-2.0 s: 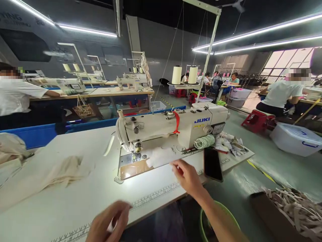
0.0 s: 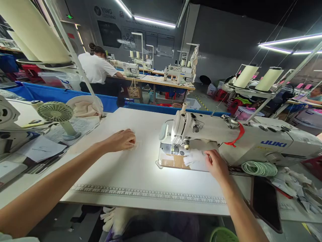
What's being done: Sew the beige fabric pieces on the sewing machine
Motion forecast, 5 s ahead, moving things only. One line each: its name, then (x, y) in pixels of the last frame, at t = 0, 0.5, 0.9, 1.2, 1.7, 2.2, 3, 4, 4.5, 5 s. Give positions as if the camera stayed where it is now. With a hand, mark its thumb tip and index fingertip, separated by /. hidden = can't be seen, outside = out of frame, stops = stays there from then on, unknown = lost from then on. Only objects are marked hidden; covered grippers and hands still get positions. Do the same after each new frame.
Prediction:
beige fabric piece: (123, 143) (129, 146) (149, 159) (150, 161) (151, 162) (149, 156) (150, 150) (150, 149) (149, 148) (146, 160)
small white mesh piece: (199, 159) (174, 157) (171, 158) (175, 158) (176, 158) (175, 157) (178, 155) (183, 156) (183, 156) (166, 155)
left hand: (133, 145)/(131, 146) (146, 143)/(142, 146) (171, 155)/(166, 157) (169, 156)/(166, 158) (171, 156)/(167, 159) (170, 155)/(170, 157) (168, 158)/(171, 157) (169, 157)/(170, 159) (170, 155)/(171, 154) (161, 150)/(151, 156)
right hand: (207, 155)/(204, 154) (178, 163)/(174, 159) (170, 165)/(172, 164) (177, 161)/(178, 166) (178, 161)/(177, 165) (174, 164)/(174, 165) (181, 156)/(179, 158) (183, 148)/(184, 153) (182, 148)/(184, 154) (168, 159)/(171, 159)

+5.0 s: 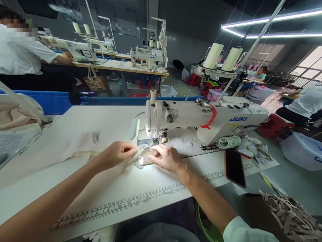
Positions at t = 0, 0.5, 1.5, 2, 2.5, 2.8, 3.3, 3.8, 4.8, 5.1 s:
beige fabric piece: (118, 167) (93, 188) (84, 171) stops
beige fabric piece: hidden hidden (91, 151) (81, 149) (79, 160) (94, 177) (130, 170) (130, 169) (117, 166) (116, 163)
small white mesh piece: (146, 152) (141, 161) (118, 167) (144, 158) (142, 159) (143, 158) (150, 156) (154, 153) (153, 153) (159, 147)
left hand: (138, 149)/(127, 159) (111, 158)/(104, 172) (94, 146)/(96, 149) (79, 141)/(82, 138) (79, 141)/(78, 147) (117, 156)/(113, 163) (151, 151)/(147, 155) (149, 150)/(145, 154) (149, 163)/(152, 159) (150, 158)/(151, 155)
right hand: (149, 156)/(152, 154) (147, 155)/(148, 160) (120, 172)/(121, 166) (155, 155)/(150, 153) (156, 157)/(149, 156) (159, 163)/(151, 162) (156, 165)/(150, 165) (162, 157)/(157, 159) (157, 157)/(153, 156) (166, 148)/(160, 147)

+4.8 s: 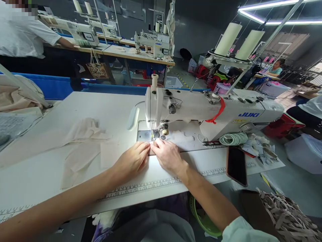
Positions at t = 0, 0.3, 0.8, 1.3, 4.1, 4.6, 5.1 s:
beige fabric piece: (116, 155) (115, 152) (116, 149) (116, 147) hidden hidden hidden
small white mesh piece: (153, 145) (159, 139) (160, 139) (165, 142) hidden hidden hidden
left hand: (148, 154)/(152, 150) (149, 149)/(151, 146) (150, 147)/(150, 147) (151, 147)/(150, 146) unknown
right hand: (157, 149)/(152, 148) (166, 141)/(160, 139) (166, 139)/(161, 140) (163, 133)/(164, 137) (184, 137)/(185, 137) (185, 138)/(184, 137) (186, 139)/(183, 140)

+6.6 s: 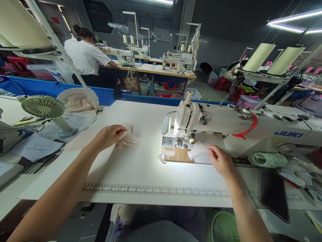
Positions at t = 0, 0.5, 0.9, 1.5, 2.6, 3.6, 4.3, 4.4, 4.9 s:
beige fabric piece: (115, 140) (115, 141) (115, 142) (131, 148) (146, 162) (147, 152) (151, 147) stops
small white mesh piece: (200, 151) (200, 150) (199, 151) (172, 152) (174, 152) (180, 147) (183, 148) (187, 152) (187, 151)
left hand: (124, 133)/(126, 134) (127, 136)/(125, 135) (126, 135)/(123, 136) (150, 143)/(145, 145) (170, 151)/(166, 153) (170, 155)/(173, 153) unknown
right hand: (209, 150)/(206, 149) (209, 150)/(205, 149) (209, 151)/(205, 149) (176, 161)/(173, 157) (176, 158)/(175, 157) (186, 147)/(184, 147) (187, 144)/(186, 148) (188, 141)/(186, 146) (186, 141)/(187, 148)

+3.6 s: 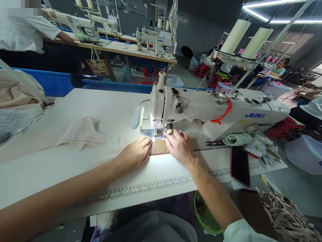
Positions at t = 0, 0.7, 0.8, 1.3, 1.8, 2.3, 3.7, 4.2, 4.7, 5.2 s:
beige fabric piece: (120, 151) (125, 143) (126, 142) (126, 141) (120, 154) (120, 169) (82, 159) stops
beige fabric piece: hidden hidden hidden hidden hidden hidden (73, 153) (118, 160) (126, 157) (126, 157)
small white mesh piece: (160, 138) (164, 139) (168, 142) (168, 142) (154, 139) (144, 146) (146, 150) (147, 148) (151, 146) (153, 144)
right hand: (166, 138)/(164, 138) (168, 134)/(167, 138) (168, 131)/(168, 136) (166, 131)/(168, 138) (163, 138)/(163, 145) (151, 145)/(151, 147) (162, 149)/(154, 150) (157, 153)/(153, 152) unknown

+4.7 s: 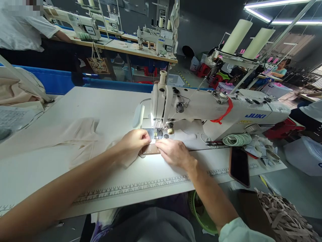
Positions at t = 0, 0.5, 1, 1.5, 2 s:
beige fabric piece: (126, 156) (126, 156) (117, 152) (117, 149) (117, 148)
small white mesh piece: (150, 145) (153, 143) (155, 142) (161, 137) (162, 137)
left hand: (149, 141)/(145, 143) (150, 140)/(147, 144) (146, 145)/(152, 146) stops

